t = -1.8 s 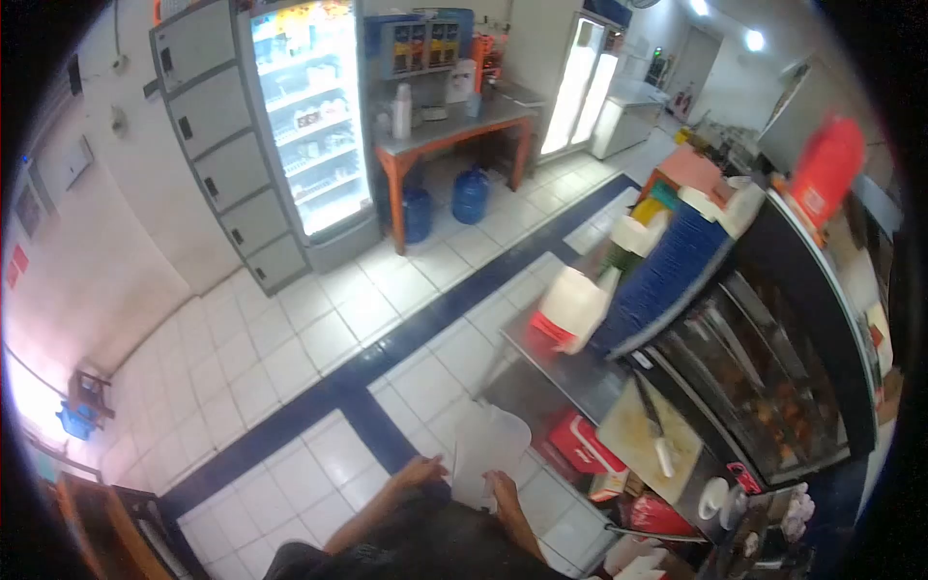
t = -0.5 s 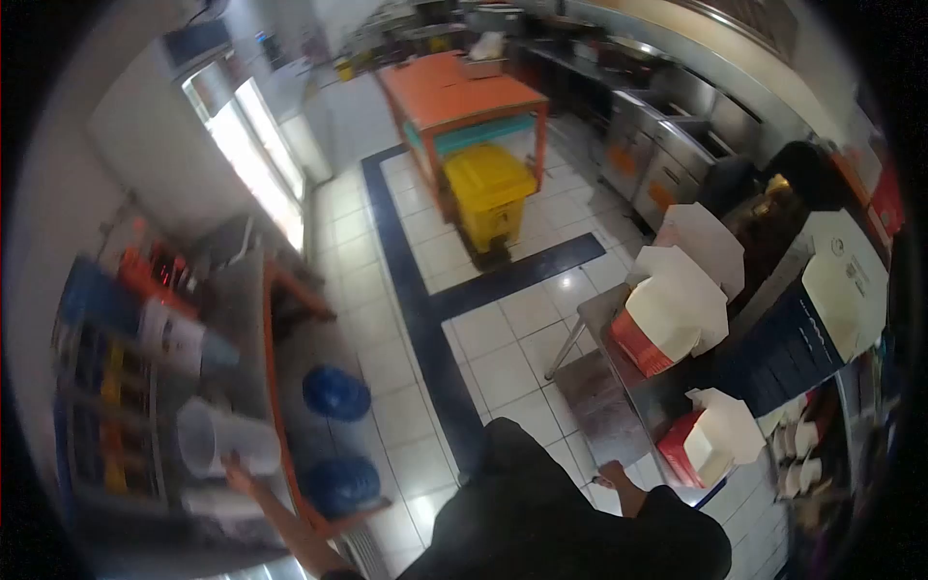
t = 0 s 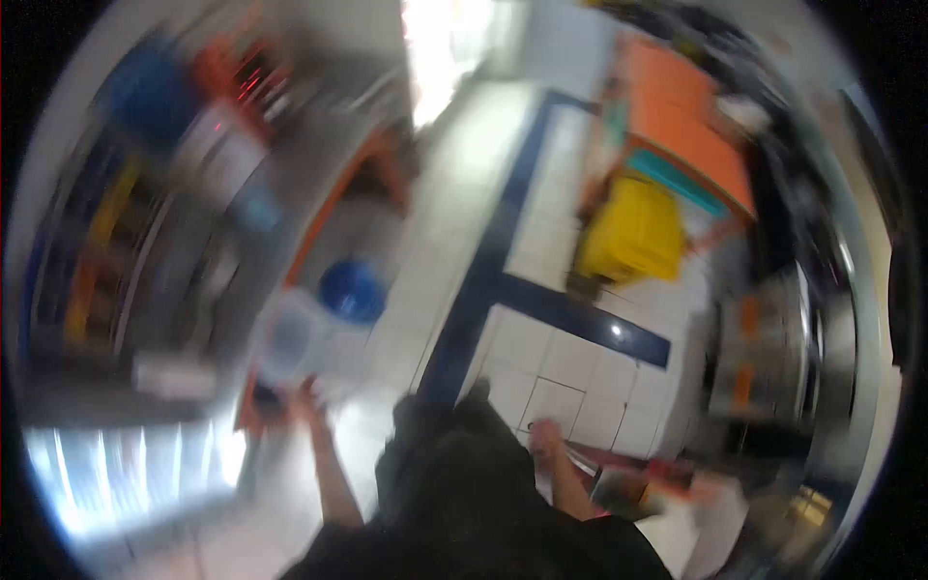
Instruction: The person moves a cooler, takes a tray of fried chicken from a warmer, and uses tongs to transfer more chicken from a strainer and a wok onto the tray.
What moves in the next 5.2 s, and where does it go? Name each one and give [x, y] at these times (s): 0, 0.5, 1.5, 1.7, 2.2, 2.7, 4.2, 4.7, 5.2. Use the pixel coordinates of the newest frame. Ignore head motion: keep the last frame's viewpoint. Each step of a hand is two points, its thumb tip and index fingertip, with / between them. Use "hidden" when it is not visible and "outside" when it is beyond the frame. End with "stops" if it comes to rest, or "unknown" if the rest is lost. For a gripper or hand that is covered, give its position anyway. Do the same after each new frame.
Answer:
clear plastic pitcher: [307, 345] [355, 349] hidden hidden hidden hidden hidden hidden hidden
small wire mesh skimmer: hidden hidden hidden hidden hidden hidden [829, 199] [857, 218] [849, 248]
left hand: [292, 381]/[296, 372] [351, 357]/[360, 364] [450, 314]/[447, 315] [543, 293]/[538, 298] [658, 282]/[649, 280] [774, 249]/[772, 252] [818, 194]/[817, 193] [846, 198]/[848, 199] [846, 237]/[846, 238]
right hand: [537, 422]/[536, 424] [598, 384]/[603, 390] [604, 396]/[597, 402] [648, 391]/[639, 393] [715, 382]/[709, 382] [764, 326]/[760, 327] [808, 238]/[803, 234] [803, 240]/[805, 236] [799, 243]/[796, 241]

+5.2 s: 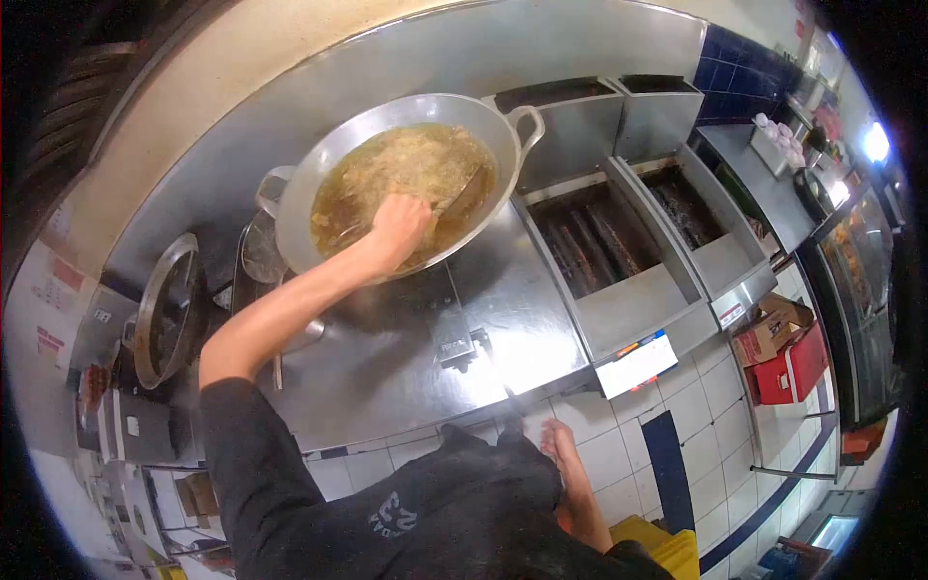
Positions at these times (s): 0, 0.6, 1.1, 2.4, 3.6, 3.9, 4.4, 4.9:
small wire mesh skimmer: [458, 197] [386, 185] [309, 181] [364, 183] [447, 167] [403, 199] [260, 240] [252, 230]
left hand: [414, 216]/[413, 214] [321, 205]/[335, 190] [247, 229]/[256, 202] [332, 213]/[336, 202] [411, 177]/[409, 176] [351, 205]/[361, 197] [237, 285]/[241, 260] [246, 274]/[247, 261]
right hand: [548, 416]/[542, 421] [570, 437]/[564, 438] [562, 454]/[558, 454] [578, 465]/[573, 467] [579, 446]/[575, 447] [571, 450]/[565, 450] [504, 386]/[502, 390] [434, 374]/[435, 379]

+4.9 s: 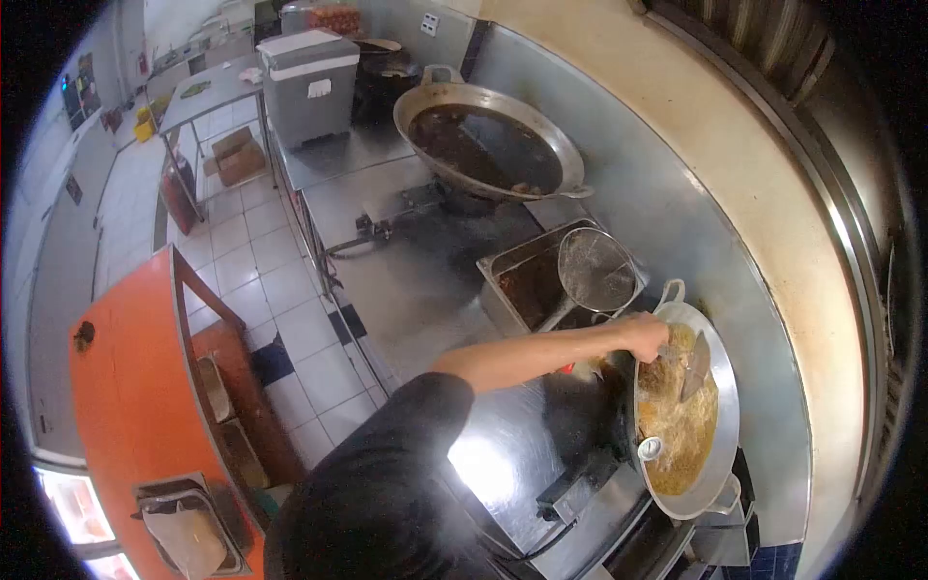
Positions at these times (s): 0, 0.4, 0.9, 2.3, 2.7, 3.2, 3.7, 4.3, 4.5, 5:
small wire mesh skimmer: [693, 365] [596, 276] [591, 272] hidden hidden hidden hidden hidden hidden hidden
gray cooler with white-topped lid: [310, 87] [310, 87] [310, 87] [301, 67] [294, 57] [267, 48] [201, 47] [199, 40] [212, 35] [239, 23]
left hand: [645, 350]/[651, 343] [559, 314]/[563, 296] [488, 294]/[497, 285] [239, 74]/[243, 78] [277, 48]/[285, 53] [253, 36]/[259, 44] [170, 61]/[174, 62] [168, 66]/[172, 67] [181, 56]/[185, 57] [213, 41]/[215, 40]
right hand: [528, 493]/[520, 491] [547, 460]/[540, 458] [460, 374]/[455, 378] [313, 88]/[322, 94] [311, 83]/[323, 85] [297, 65]/[307, 68] [248, 52]/[253, 54] [239, 40]/[241, 43] [252, 39]/[252, 42] [247, 38]/[250, 42]

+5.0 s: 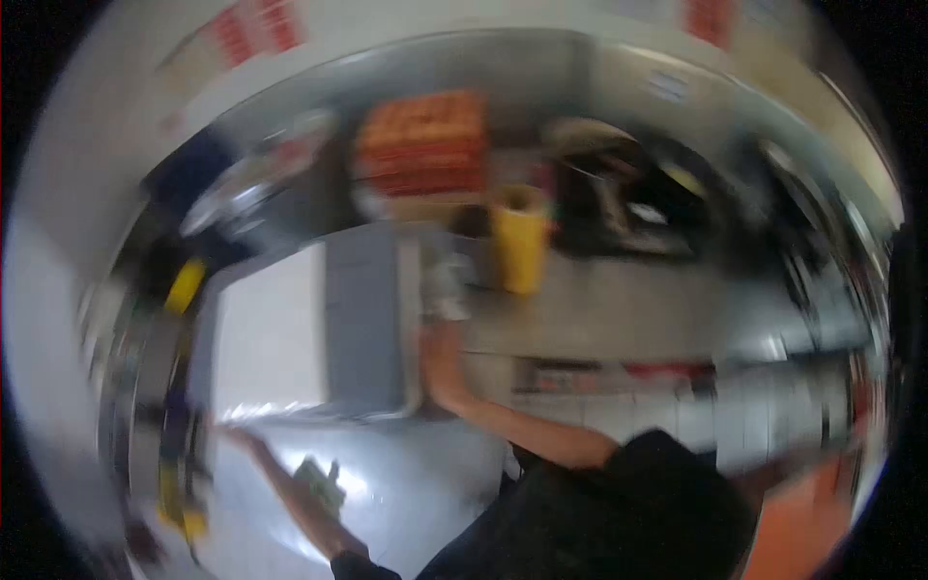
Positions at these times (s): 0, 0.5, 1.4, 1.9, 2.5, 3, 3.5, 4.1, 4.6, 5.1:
gray cooler with white-topped lid: [312, 326] [383, 337] hidden hidden hidden hidden hidden hidden hidden hidden
left hand: [221, 415]/[214, 406] [507, 449]/[509, 442] [718, 398]/[712, 397] [837, 396]/[833, 397] [810, 372]/[807, 370] [860, 360]/[856, 360] [854, 379]/[851, 378] [887, 377]/[884, 377] unknown
right hand: [424, 331]/[430, 327] [538, 390]/[537, 386] [770, 472]/[763, 476] [786, 461]/[776, 463] [872, 389]/[871, 390] [857, 405]/[852, 410] [878, 406]/[876, 407] [873, 430]/[871, 431] [873, 425]/[872, 426] unknown

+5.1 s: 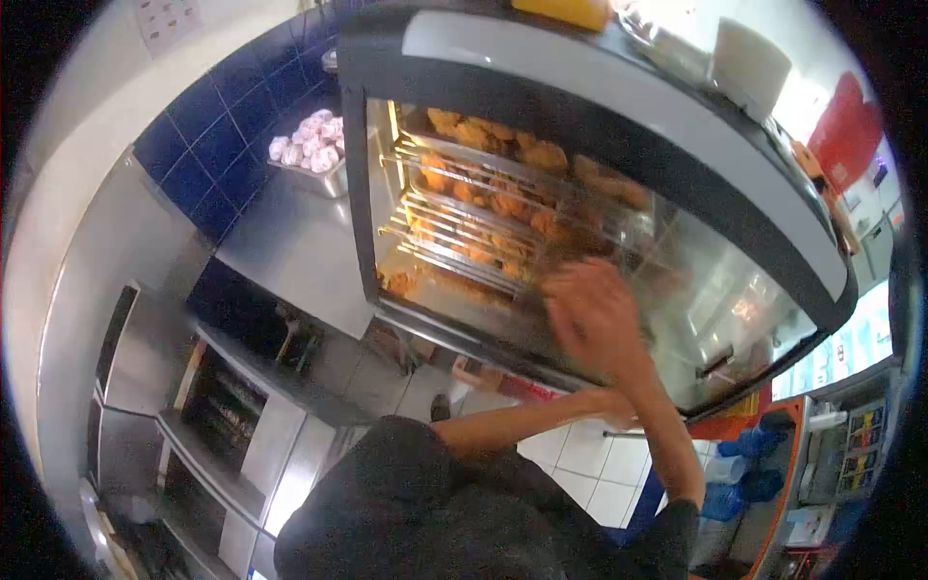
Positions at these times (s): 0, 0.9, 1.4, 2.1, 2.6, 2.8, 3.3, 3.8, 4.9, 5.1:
sliding glass warmer door: [638, 283] [691, 308] [691, 308] [691, 308] [691, 308] [691, 308] [691, 308] [691, 308] hidden hidden
metal tray of fried chicken: [515, 151] [519, 158] [493, 164] [475, 157] [480, 172] [470, 166] [497, 190] [501, 199] outside outside
left hand: [648, 421]/[661, 407] [409, 143]/[419, 128] [390, 181]/[391, 173] [410, 176]/[406, 167] [386, 168]/[376, 156] [388, 167]/[388, 178] [506, 261]/[514, 264] [369, 127]/[388, 151] outside outside
right hand: [559, 298]/[557, 285] [543, 212]/[538, 212] [556, 204]/[539, 209] [534, 181]/[539, 180] [544, 181]/[569, 182] [549, 180]/[575, 181] [623, 220]/[630, 215] [613, 250]/[619, 237] [431, 557]/[418, 533] [386, 556]/[378, 536]

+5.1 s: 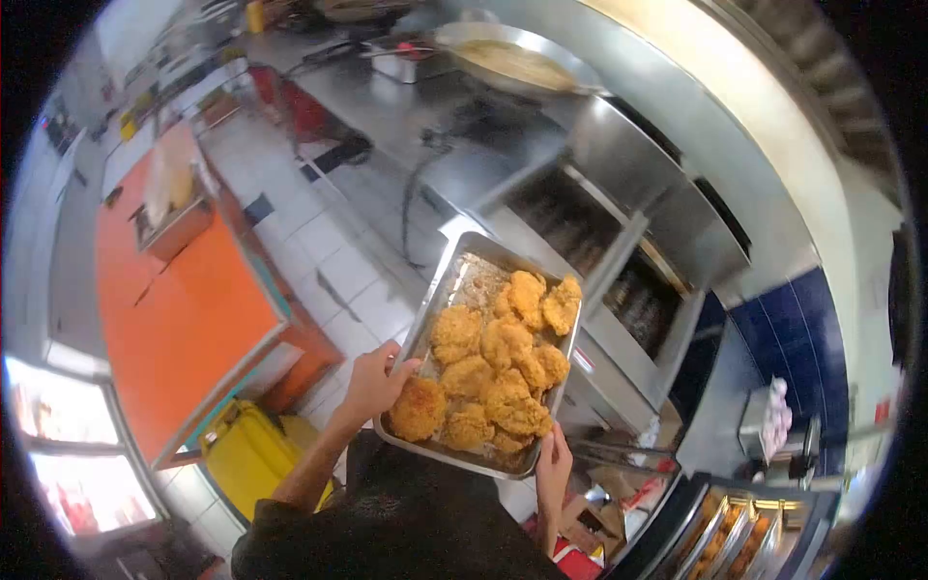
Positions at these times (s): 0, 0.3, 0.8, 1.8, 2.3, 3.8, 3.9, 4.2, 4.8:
metal tray of fried chicken: [483, 357] [504, 350] [549, 410] [552, 407] [552, 407] [552, 391] stops
red-handled metal tongs: [405, 48] [405, 48] [405, 48] [587, 248] [526, 341] [527, 331] [521, 329] [538, 328] [523, 317]
rounded fried chicken piece: [523, 294] [523, 294] [523, 294] [523, 294] [523, 294] [634, 342] [633, 344] [625, 339] [628, 324]
left hand: [380, 326]/[362, 331] [451, 378]/[435, 386] [494, 438]/[474, 450] [625, 305]/[599, 301] [554, 419]/[539, 423] [532, 333]/[517, 338] [531, 332]/[514, 337] [540, 335]/[529, 336] [514, 333]/[524, 301]
right hand: [520, 407]/[529, 398] [573, 390]/[576, 376] [607, 444]/[608, 429] [558, 528]/[553, 524] [556, 516]/[549, 512] [532, 476]/[526, 474] stops

